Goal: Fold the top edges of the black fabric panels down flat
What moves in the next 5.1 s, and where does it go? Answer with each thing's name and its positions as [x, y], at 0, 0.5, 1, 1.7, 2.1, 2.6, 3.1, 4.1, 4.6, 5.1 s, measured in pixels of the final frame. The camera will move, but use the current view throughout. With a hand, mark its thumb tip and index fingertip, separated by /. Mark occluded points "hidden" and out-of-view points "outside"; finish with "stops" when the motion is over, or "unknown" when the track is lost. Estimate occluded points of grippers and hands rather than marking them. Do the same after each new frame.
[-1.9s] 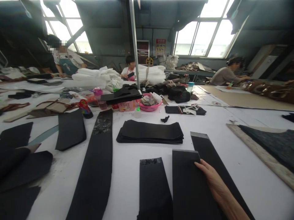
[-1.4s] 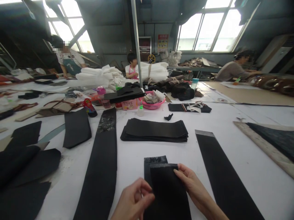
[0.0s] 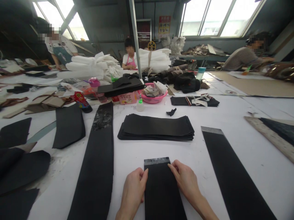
long black fabric panel with grey end strip: [163, 194] [162, 190] [162, 191] [163, 193] [162, 193] [162, 192] [162, 192] [163, 197] [163, 200] [163, 197]
left hand: [147, 169]/[145, 182] [147, 168]/[144, 181] [147, 169]/[145, 182] [146, 168]/[145, 181] [146, 168]/[145, 181] [146, 168]/[145, 181] [146, 169]/[145, 182] [145, 168]/[143, 169] [146, 168]/[148, 170] [147, 165]/[149, 158]
right hand: [171, 163]/[174, 172] [171, 164]/[173, 172] [171, 164]/[173, 172] [171, 164]/[174, 173] [170, 164]/[174, 173] [171, 164]/[173, 172] [171, 164]/[173, 172] [173, 163]/[176, 166] [168, 163]/[166, 161] [161, 162]/[159, 159]

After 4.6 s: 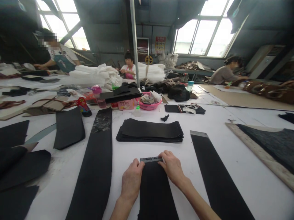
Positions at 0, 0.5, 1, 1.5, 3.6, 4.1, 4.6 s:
long black fabric panel with grey end strip: [156, 193] [156, 191] [156, 192] [156, 191] hidden hidden [158, 184]
left hand: [141, 166]/[143, 168] [142, 164]/[144, 157] [142, 165]/[147, 160] [143, 164]/[148, 160] unknown
right hand: [161, 161]/[159, 159] [155, 160]/[153, 158] [155, 160]/[152, 158] [153, 161]/[152, 163] unknown

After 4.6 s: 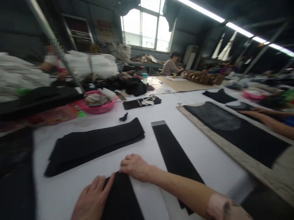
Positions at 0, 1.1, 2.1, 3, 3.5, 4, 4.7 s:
long black fabric panel with grey end strip: [122, 200] [118, 214] [118, 211] [122, 215] [132, 213] [132, 211] outside
left hand: [98, 191]/[112, 177] [93, 191]/[103, 182] [82, 201]/[96, 186] [94, 200]/[96, 188] [120, 193]/[118, 177] outside/[150, 210] outside
right hand: [121, 174]/[122, 174] [114, 178]/[110, 180] [113, 179]/[106, 181] [125, 176]/[121, 175] [139, 172]/[137, 165] [152, 176]/[150, 163] [154, 193]/[149, 188]

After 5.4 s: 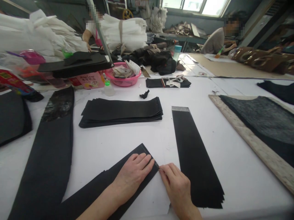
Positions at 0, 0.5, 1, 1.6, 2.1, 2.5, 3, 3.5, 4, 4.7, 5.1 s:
long black fabric panel with grey end strip: [100, 193] [103, 188] [115, 178] [120, 172] [110, 184] [100, 193] [98, 194] [96, 197] stops
small black cloth scrap: [144, 95] [144, 95] [144, 95] [143, 95] [147, 98] [159, 161] [159, 165] [164, 164] [161, 172] [159, 169] [164, 166]
right hand: [163, 169]/[160, 172] [164, 170]/[158, 169] [169, 160]/[169, 157] [147, 98]/[142, 97] [146, 102]/[145, 98] [157, 157]/[158, 158] [159, 161]/[157, 165] [159, 161]/[163, 163] [160, 165]/[160, 169] [158, 164]/[159, 167] [160, 164]/[164, 165]

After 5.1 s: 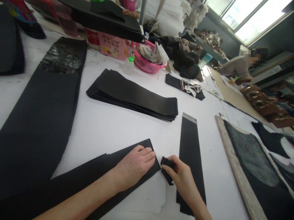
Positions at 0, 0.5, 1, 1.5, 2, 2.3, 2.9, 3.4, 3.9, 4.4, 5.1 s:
small black cloth scrap: [168, 170] [167, 182] [164, 176] [163, 175] [174, 189] [168, 187] [164, 177] [167, 189] [161, 169] [167, 175] [166, 184]
right hand: [163, 166]/[166, 168] [163, 173]/[164, 175] [159, 167]/[161, 170] [160, 166]/[162, 168] [170, 180]/[169, 178] [170, 179]/[166, 176] [161, 168]/[160, 166] [163, 177]/[164, 181] [159, 162]/[158, 166] [163, 167]/[164, 169] [164, 172]/[165, 175]

